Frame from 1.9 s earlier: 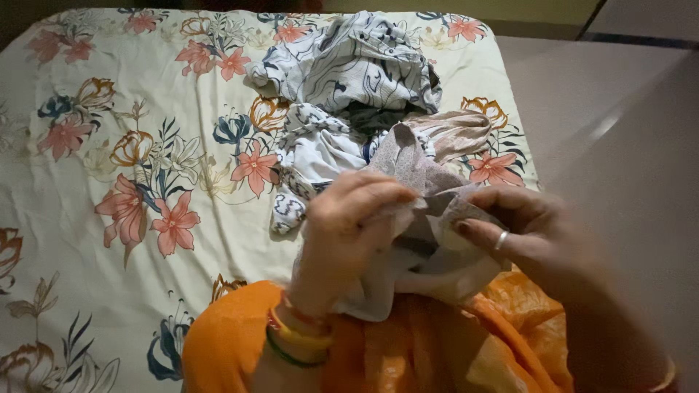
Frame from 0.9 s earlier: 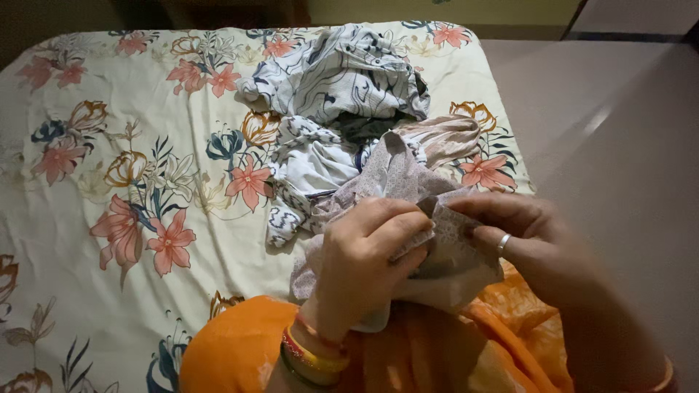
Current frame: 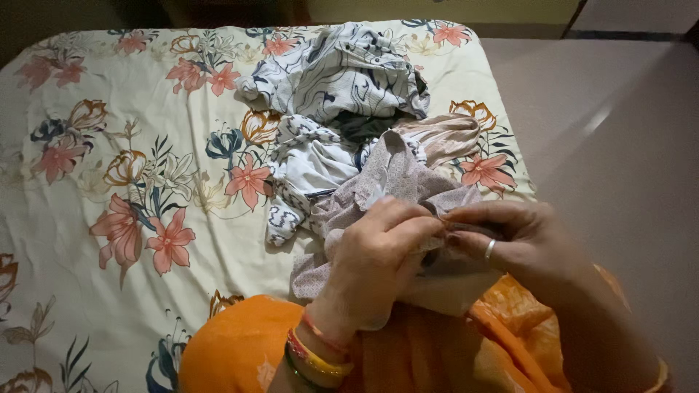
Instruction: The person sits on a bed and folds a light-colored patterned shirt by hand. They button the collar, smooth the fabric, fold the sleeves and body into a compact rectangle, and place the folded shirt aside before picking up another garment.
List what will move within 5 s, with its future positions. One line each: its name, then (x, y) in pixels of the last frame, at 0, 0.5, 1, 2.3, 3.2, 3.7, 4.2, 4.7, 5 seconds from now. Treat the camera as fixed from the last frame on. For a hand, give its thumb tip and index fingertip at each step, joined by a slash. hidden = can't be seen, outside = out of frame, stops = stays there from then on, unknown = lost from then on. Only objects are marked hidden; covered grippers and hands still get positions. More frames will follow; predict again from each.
pale pink patterned shirt: (402, 194) (402, 194) (400, 193) (403, 219) (397, 200) (394, 201) (389, 202) (387, 194) (389, 192)
left hand: (429, 242)/(439, 231) (420, 243)/(432, 223) (407, 239)/(414, 222) (352, 251)/(370, 224) (441, 266)/(439, 239) (443, 256)/(436, 249) (444, 253)/(437, 248) (448, 261)/(431, 223) (426, 245)/(426, 226)
right hand: (461, 242)/(448, 226) (459, 240)/(454, 225) (440, 230)/(436, 208) (498, 248)/(478, 229) (482, 246)/(474, 229) (479, 240)/(477, 225) (466, 252)/(461, 233) (463, 251)/(462, 227) (454, 239)/(458, 217)

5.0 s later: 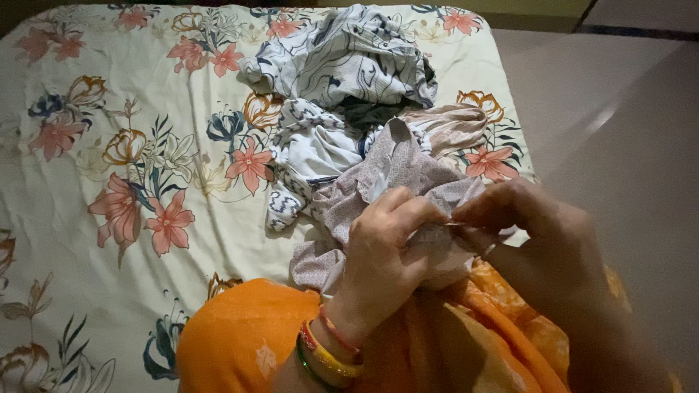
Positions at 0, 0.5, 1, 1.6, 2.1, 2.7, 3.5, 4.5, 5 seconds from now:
pale pink patterned shirt: (399, 183) (404, 187) (397, 203) (395, 228) (395, 228) (417, 221) (459, 193) (341, 134) outside
white garment with small black squiggle print: (308, 151) (308, 151) (308, 151) (315, 153) (279, 155) (167, 211) stops
left hand: (437, 239)/(438, 220) (442, 232)/(430, 215) (439, 270)/(442, 250) (313, 190)/(289, 179) (235, 145)/(212, 139) (365, 165)/(368, 163) (462, 199)/(420, 175) outside outside
right hand: (464, 234)/(470, 211) (455, 255)/(449, 213) (460, 266)/(450, 268) (428, 255)/(412, 245) (390, 271)/(383, 260) (438, 218)/(441, 175) (443, 97)/(422, 99) (389, 119)/(367, 102) outside

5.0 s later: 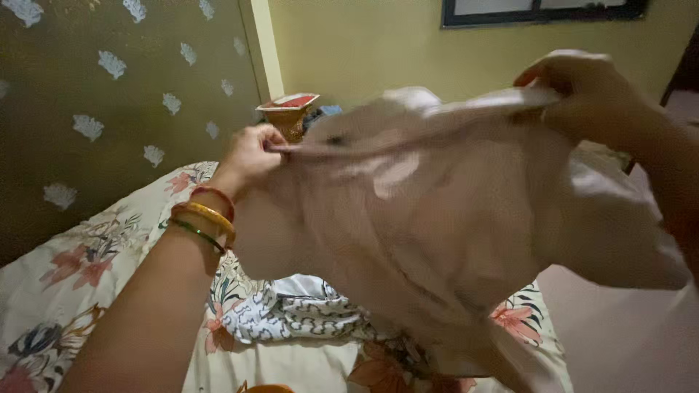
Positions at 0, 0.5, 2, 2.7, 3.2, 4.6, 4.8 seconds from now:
pale pink patterned shirt: (426, 218) (406, 227) (404, 161) (441, 258) (409, 284) (394, 283) (388, 287)
left hand: (278, 153)/(284, 146) (284, 133)/(285, 126) (255, 75)/(262, 69) (456, 182)/(452, 161) (354, 367)/(351, 369) (275, 313)/(279, 309) (266, 332)/(263, 331)
right hand: (528, 117)/(526, 87) (526, 160)/(520, 144) (550, 40)/(557, 5) (510, 309)/(533, 286) (512, 365)/(522, 378) (530, 294)/(515, 300) (525, 311)/(521, 312)

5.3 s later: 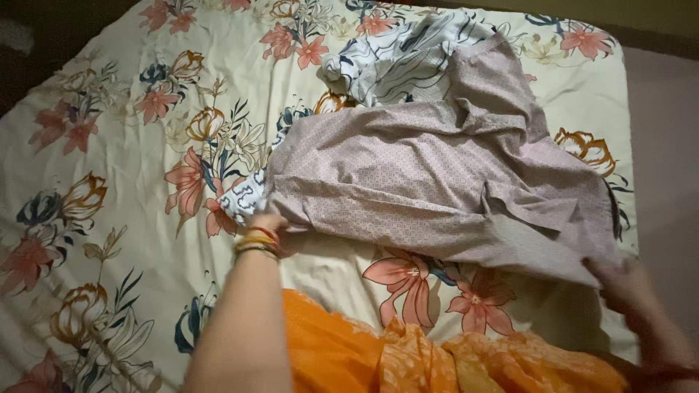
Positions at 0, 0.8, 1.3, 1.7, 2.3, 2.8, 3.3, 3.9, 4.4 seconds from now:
pale pink patterned shirt: (431, 180) (425, 223) (435, 228) (433, 224) (448, 227) (466, 236) (439, 226) (434, 231) (446, 232)
left hand: (289, 226)/(283, 219) (289, 241)/(290, 217) (310, 240)/(313, 234) (305, 240)/(303, 234) (392, 190)/(393, 184) (513, 117)/(492, 131) (517, 226)/(544, 225) (390, 159)/(392, 150) (336, 162)/(337, 152)
right hand: (587, 262)/(613, 269) (581, 273)/(596, 276) (618, 236)/(618, 230) (600, 273)/(624, 263) (522, 264)/(521, 253) (550, 238)/(547, 226) (658, 214)/(591, 222) (573, 266)/(574, 277) (586, 256)/(597, 261)

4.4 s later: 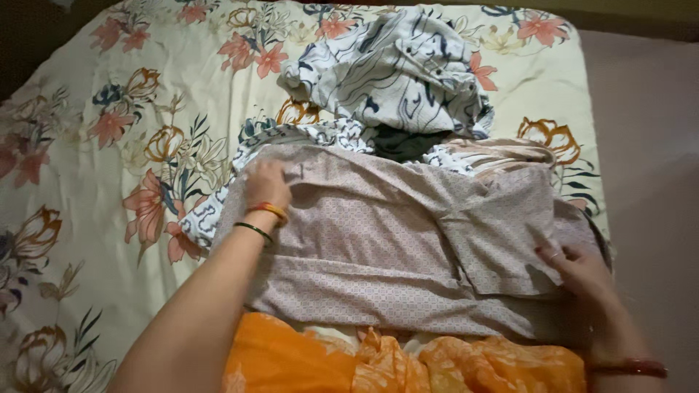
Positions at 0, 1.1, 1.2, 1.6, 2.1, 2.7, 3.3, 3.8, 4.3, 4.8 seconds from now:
pale pink patterned shirt: (404, 240) (406, 256) (405, 258) (401, 258) (407, 216) (401, 219) (426, 215) stops
white garment with small black squiggle print: (300, 136) (300, 136) (300, 136) (300, 136) (300, 136) (300, 136) (292, 144) (297, 143) (315, 122) (294, 96)
left hand: (284, 179)/(284, 169) (261, 193)/(268, 183) (253, 220)/(265, 210) (261, 217)/(270, 185) (233, 176)/(238, 160) (363, 214)/(355, 177) (231, 203)/(209, 196) (228, 160)/(221, 158) (287, 94)/(281, 98) (289, 73)/(266, 32)
right hand: (540, 253)/(552, 255) (552, 271)/(558, 274) (551, 274)/(561, 271) (534, 194)/(569, 188) (564, 152)/(572, 138) (394, 201)/(411, 170) (398, 287)/(382, 247) (385, 278)/(369, 259) (358, 299)/(367, 260) (366, 289)/(364, 258)

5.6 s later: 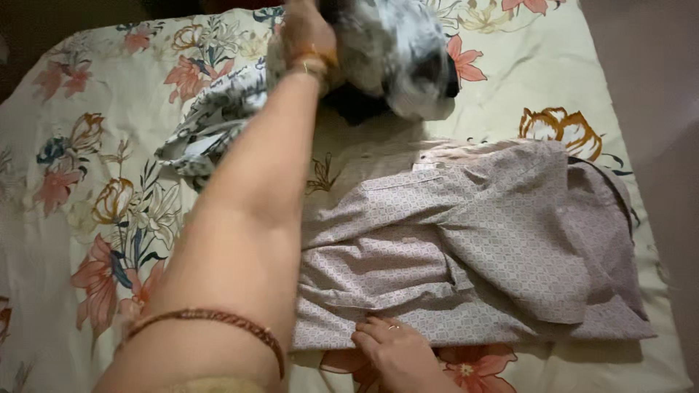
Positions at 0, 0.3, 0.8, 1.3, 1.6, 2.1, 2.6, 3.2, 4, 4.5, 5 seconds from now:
pale pink patterned shirt: (448, 251) (448, 251) (427, 258) (416, 258) (412, 261) (410, 262) (409, 271) (405, 275) (374, 273) stops
white shirt with navy marble swirls: (393, 49) (408, 59) (394, 82) stops
black garment with white lettering: (358, 100) (364, 86) (378, 152) stops
left hand: (331, 34)/(317, 15) (329, 116)/(333, 80) (213, 275)/(177, 273) (200, 319)/(184, 289) (209, 349)/(176, 304) (187, 324)/(189, 319) (194, 238)/(181, 224) (209, 228)/(187, 214) (476, 301)/(473, 303) (475, 272)/(477, 267) (500, 267)/(470, 268)
right hand: (373, 353)/(361, 333) (373, 360)/(359, 336) (382, 364)/(360, 336) outside/(339, 355) outside/(335, 357) outside/(334, 357) (401, 282)/(395, 263) (506, 207)/(518, 172) (588, 277)/(598, 266) (539, 269)/(566, 257) (599, 255)/(593, 243)

